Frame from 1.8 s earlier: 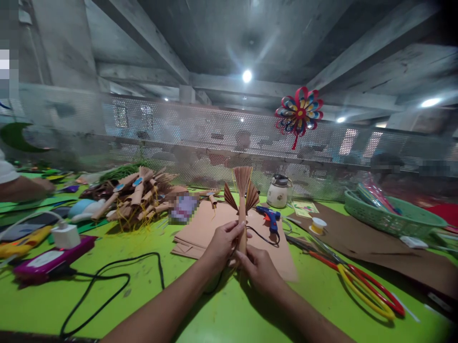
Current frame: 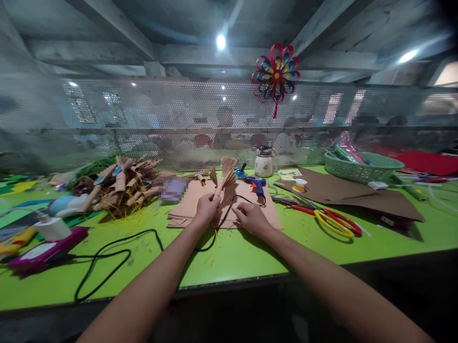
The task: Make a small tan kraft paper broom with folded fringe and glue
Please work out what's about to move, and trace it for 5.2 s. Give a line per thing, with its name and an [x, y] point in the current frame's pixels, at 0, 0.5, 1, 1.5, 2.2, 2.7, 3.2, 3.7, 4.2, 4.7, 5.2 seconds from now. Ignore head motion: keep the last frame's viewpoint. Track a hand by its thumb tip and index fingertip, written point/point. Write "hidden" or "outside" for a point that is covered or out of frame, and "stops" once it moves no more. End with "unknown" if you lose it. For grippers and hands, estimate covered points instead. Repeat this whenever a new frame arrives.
left hand: [221, 200]/[222, 200] [220, 200]/[221, 200] [219, 201]/[220, 198] [217, 201]/[217, 201] [218, 196]/[217, 197] [217, 196]/[216, 198] [216, 195]/[214, 197] [216, 196]/[214, 198] [214, 195]/[210, 195] [219, 191]/[221, 189] [231, 195]/[232, 197]

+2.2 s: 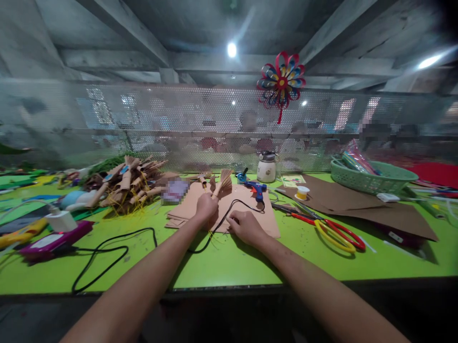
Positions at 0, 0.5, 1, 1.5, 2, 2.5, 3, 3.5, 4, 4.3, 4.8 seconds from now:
left hand: [217, 199]/[217, 200] [217, 199]/[216, 200] [216, 198]/[214, 200] [215, 199]/[214, 201] [213, 198]/[210, 197] [218, 194]/[221, 192] [230, 199]/[230, 201] [215, 188]/[220, 192] [219, 195]/[223, 196] [219, 196]/[222, 198] [225, 211]/[223, 213]
right hand: [229, 219]/[229, 225] [228, 220]/[229, 226] [228, 220]/[228, 227] [226, 220]/[227, 227] [228, 217]/[228, 225] [234, 212]/[233, 217] [233, 215]/[231, 221] [240, 205]/[237, 211] [252, 197]/[251, 205] [240, 204]/[242, 210] [243, 213]/[241, 215]

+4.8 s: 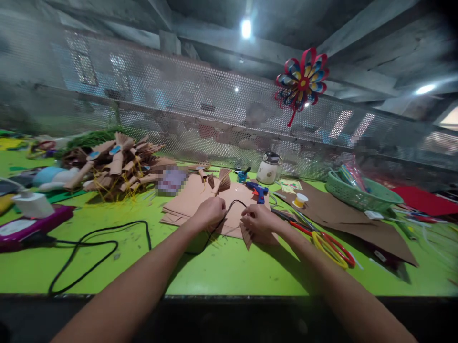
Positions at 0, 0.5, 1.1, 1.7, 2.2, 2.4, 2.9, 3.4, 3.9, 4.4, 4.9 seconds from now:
small pleated kraft paper piece: [248, 235] [248, 235] [250, 244] [249, 240] [257, 215] [257, 209] [248, 210] [246, 206] stops
left hand: [226, 211]/[223, 213] [232, 204]/[228, 209] [241, 225]/[241, 224] [244, 209]/[240, 211] [246, 222]/[244, 222] [241, 228]/[244, 228] [245, 204]/[243, 210] [245, 210]/[242, 214] [246, 208]/[244, 213] [241, 196]/[241, 212] [242, 210]/[245, 212]
right hand: [245, 217]/[242, 218] [245, 231]/[242, 229] [255, 239]/[252, 241] [256, 234]/[253, 236] [263, 216]/[261, 214] [264, 209]/[262, 207] [255, 214]/[254, 214] [252, 207]/[249, 205] [246, 213]/[243, 207] [250, 211]/[245, 211] [249, 211]/[247, 208]

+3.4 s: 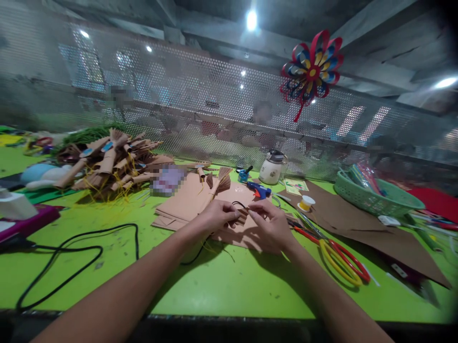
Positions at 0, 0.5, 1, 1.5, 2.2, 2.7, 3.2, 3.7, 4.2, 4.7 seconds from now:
left hand: [244, 215]/[241, 220] [245, 214]/[242, 218] [239, 200]/[240, 217] [241, 216]/[244, 217] [245, 213]/[247, 217] [244, 213]/[244, 215] [243, 215]/[246, 215] [238, 215]/[245, 215] [244, 214]/[245, 217] [240, 214]/[243, 217]
right hand: [251, 212]/[248, 210] [244, 219]/[241, 212] [249, 217]/[244, 216] [248, 217]/[246, 212] [250, 214]/[247, 215] [250, 213]/[250, 211] [250, 215]/[250, 217] stops

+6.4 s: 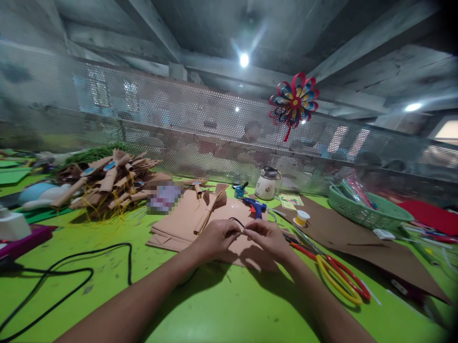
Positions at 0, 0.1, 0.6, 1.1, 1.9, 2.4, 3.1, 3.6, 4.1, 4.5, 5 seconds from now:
small pleated kraft paper piece: [243, 231] [243, 231] [243, 231] [243, 229] [254, 227] [259, 222] [243, 241] [228, 263] [221, 263] hidden hidden
left hand: [239, 234]/[243, 236] [238, 235]/[243, 237] [239, 234]/[243, 234] [239, 232]/[242, 233] [221, 212]/[224, 209] [220, 211]/[224, 208] [222, 211]/[226, 207] [223, 212]/[227, 207] [223, 212]/[227, 208] [228, 217]/[232, 214] [232, 224]/[235, 224]
right hand: [247, 233]/[245, 233] [246, 234]/[244, 234] [248, 230]/[245, 229] [245, 235]/[243, 226] [255, 225]/[255, 230] [262, 218]/[259, 223] [248, 237]/[244, 236] [227, 271]/[226, 268] [233, 274]/[228, 275] [294, 259]/[293, 263] [300, 235]/[302, 241]

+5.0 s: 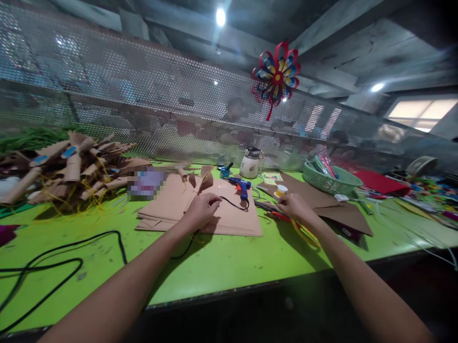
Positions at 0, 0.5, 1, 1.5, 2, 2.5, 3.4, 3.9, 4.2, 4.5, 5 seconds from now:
left hand: [220, 203]/[223, 202] [226, 208]/[224, 212] [229, 214]/[233, 215] [226, 229]/[226, 232] [229, 232]/[224, 237] [228, 230]/[227, 234] [225, 226]/[224, 231] [226, 232]/[225, 235] [226, 233]/[226, 236] [229, 229]/[224, 234] [229, 234]/[225, 238]
right hand: [279, 205]/[280, 210] [251, 193]/[248, 196] [236, 214]/[237, 220] [246, 206]/[245, 211] [243, 207]/[241, 210] [274, 188]/[272, 187] [270, 187]/[266, 195] [255, 199]/[253, 204] [257, 198]/[255, 201] [260, 194]/[259, 198] [269, 187]/[268, 189]

